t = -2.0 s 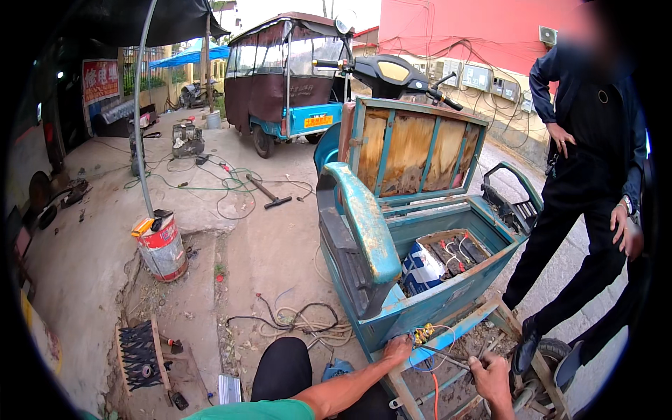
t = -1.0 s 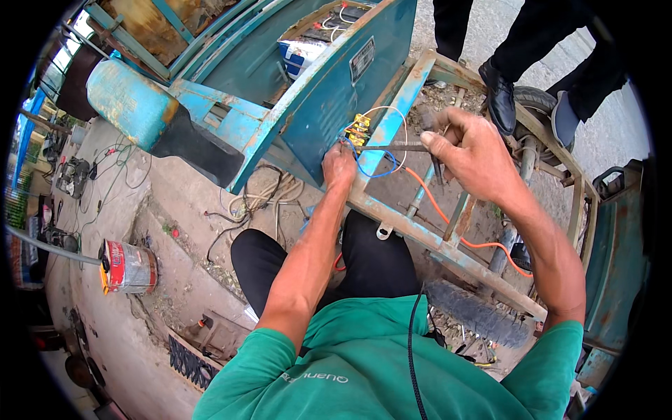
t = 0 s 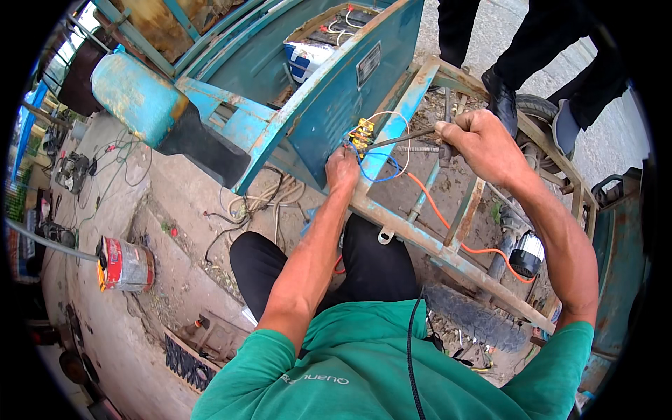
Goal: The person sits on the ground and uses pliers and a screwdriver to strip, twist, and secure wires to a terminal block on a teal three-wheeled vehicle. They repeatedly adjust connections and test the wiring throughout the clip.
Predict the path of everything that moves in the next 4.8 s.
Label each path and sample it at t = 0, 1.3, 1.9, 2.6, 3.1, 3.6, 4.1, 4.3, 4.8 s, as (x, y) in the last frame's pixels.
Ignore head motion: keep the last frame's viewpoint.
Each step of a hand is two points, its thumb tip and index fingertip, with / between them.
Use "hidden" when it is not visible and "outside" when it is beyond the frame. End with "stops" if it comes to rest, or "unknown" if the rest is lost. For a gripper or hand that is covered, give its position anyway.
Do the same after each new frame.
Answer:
metal T-handle socket wrench: (410, 136) (415, 153) (414, 150) (414, 167) (412, 165) (414, 169) (412, 165) stops
right hand: (436, 131)/(459, 151) (448, 138)/(452, 117) (442, 165)/(461, 153) (443, 160)/(456, 193) (441, 163)/(440, 181) (452, 189)/(439, 179) (454, 188)/(438, 170) (458, 188)/(440, 168) (464, 183)/(440, 162)

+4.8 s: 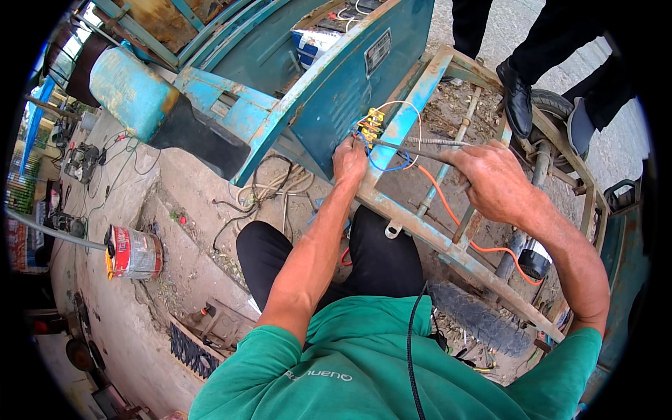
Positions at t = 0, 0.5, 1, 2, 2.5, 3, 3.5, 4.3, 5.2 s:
right hand: (476, 178)/(452, 155) (472, 174)/(448, 154) (466, 170)/(446, 155) (463, 160)/(443, 146) (463, 154)/(448, 141) (467, 155)/(449, 143) (453, 149)/(444, 150) (470, 167)/(445, 149) (455, 163)/(449, 154)

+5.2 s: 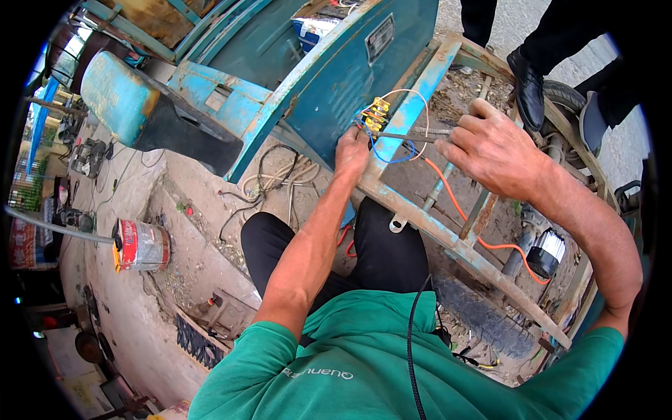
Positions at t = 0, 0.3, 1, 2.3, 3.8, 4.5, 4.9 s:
right hand: (463, 156)/(456, 146) (461, 150)/(456, 143) (469, 147)/(443, 133) (458, 139)/(447, 132) (484, 153)/(456, 136) (481, 164)/(456, 146) (473, 151)/(459, 141)

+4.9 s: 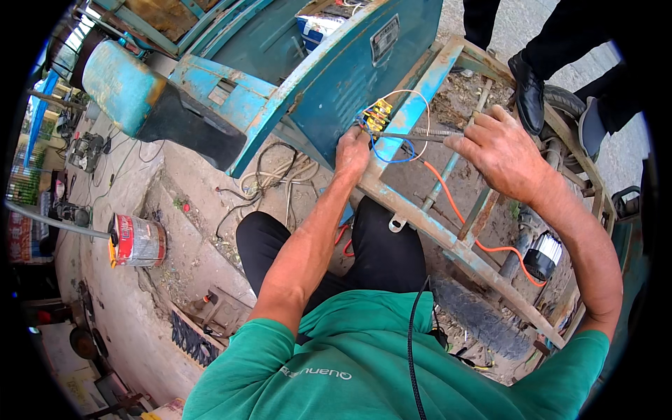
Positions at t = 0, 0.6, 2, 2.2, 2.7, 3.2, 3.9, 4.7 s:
metal T-handle socket wrench: (419, 138) (416, 138) (412, 232) (376, 240) (342, 229) (329, 235) (315, 246) (316, 245)
left hand: (364, 136)/(367, 133) (362, 129)/(363, 132) (351, 197)/(354, 185) (356, 256)/(361, 242) (328, 244)/(329, 238) (315, 244)/(315, 242) (306, 248)/(306, 247) (314, 245)/(311, 243)
right hand: (474, 153)/(461, 143) (464, 157)/(448, 140) (464, 224)/(452, 226) (396, 235)/(389, 231) (370, 134)/(378, 129) (377, 118)/(380, 112) (374, 129)/(376, 121) (374, 124)/(378, 122)

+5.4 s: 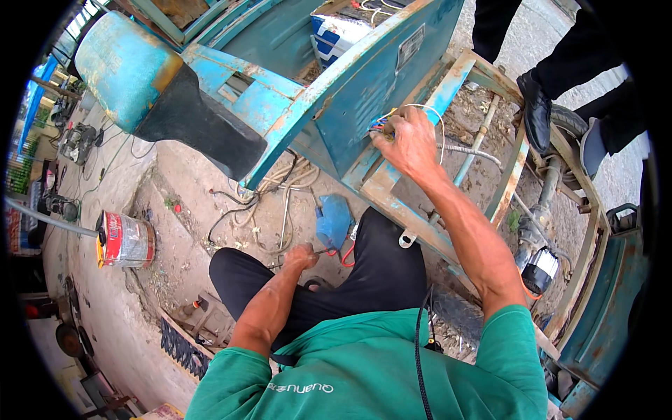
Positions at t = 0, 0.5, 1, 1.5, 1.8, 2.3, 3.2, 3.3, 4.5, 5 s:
metal T-handle socket wrench: (315, 253) (317, 252) (323, 250) (323, 247) (326, 245) (328, 243) (332, 242) (332, 242) hidden hidden
left hand: (314, 256)/(309, 253) (315, 254)/(310, 251) (317, 252)/(312, 248) (324, 251)/(318, 247) (328, 246)/(323, 246) (331, 244)/(326, 244) (334, 242)/(330, 240) (335, 243)/(330, 240) (373, 187)/(372, 181) (386, 169)/(377, 148)
right hand: (380, 137)/(389, 130) (373, 134)/(381, 131) (419, 141)/(426, 141) (390, 124)/(388, 133) (390, 130)/(390, 135) (388, 142)/(391, 138) (380, 109)/(391, 117) (383, 110)/(394, 119) (389, 150)/(390, 144) (392, 123)/(392, 110)

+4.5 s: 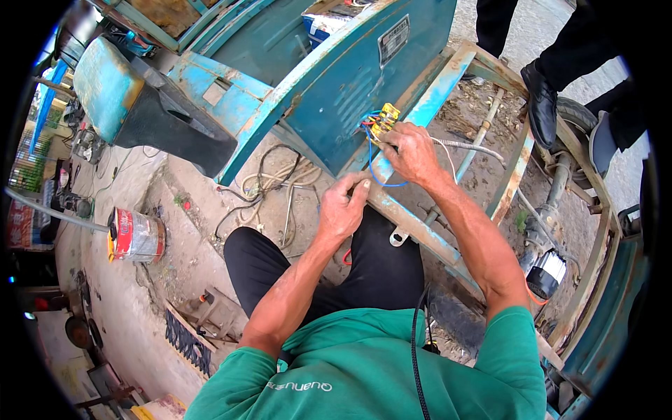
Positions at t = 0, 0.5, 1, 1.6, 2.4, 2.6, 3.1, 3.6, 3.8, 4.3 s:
yellow terminal block with wires: (383, 123) (380, 124) (381, 126) (382, 125) (386, 125) (387, 124) (387, 126) (380, 124) (376, 126) (371, 130)
left hand: (366, 184)/(366, 177) (381, 166)/(372, 145) (375, 160)/(366, 140) (371, 128)/(368, 123) (388, 157)/(371, 125) (388, 157)/(373, 125) (388, 159)/(378, 134) (376, 145)/(374, 135) (364, 153)/(363, 143) (358, 146)/(356, 142)
right hand: (384, 146)/(386, 140) (388, 119)/(387, 105) (383, 123)/(385, 111) (379, 123)/(378, 114) (383, 124)/(380, 117) (382, 120)/(380, 115) (381, 131)/(378, 120) (375, 129)/(378, 113) (373, 131)/(376, 118) (372, 131)/(374, 122)

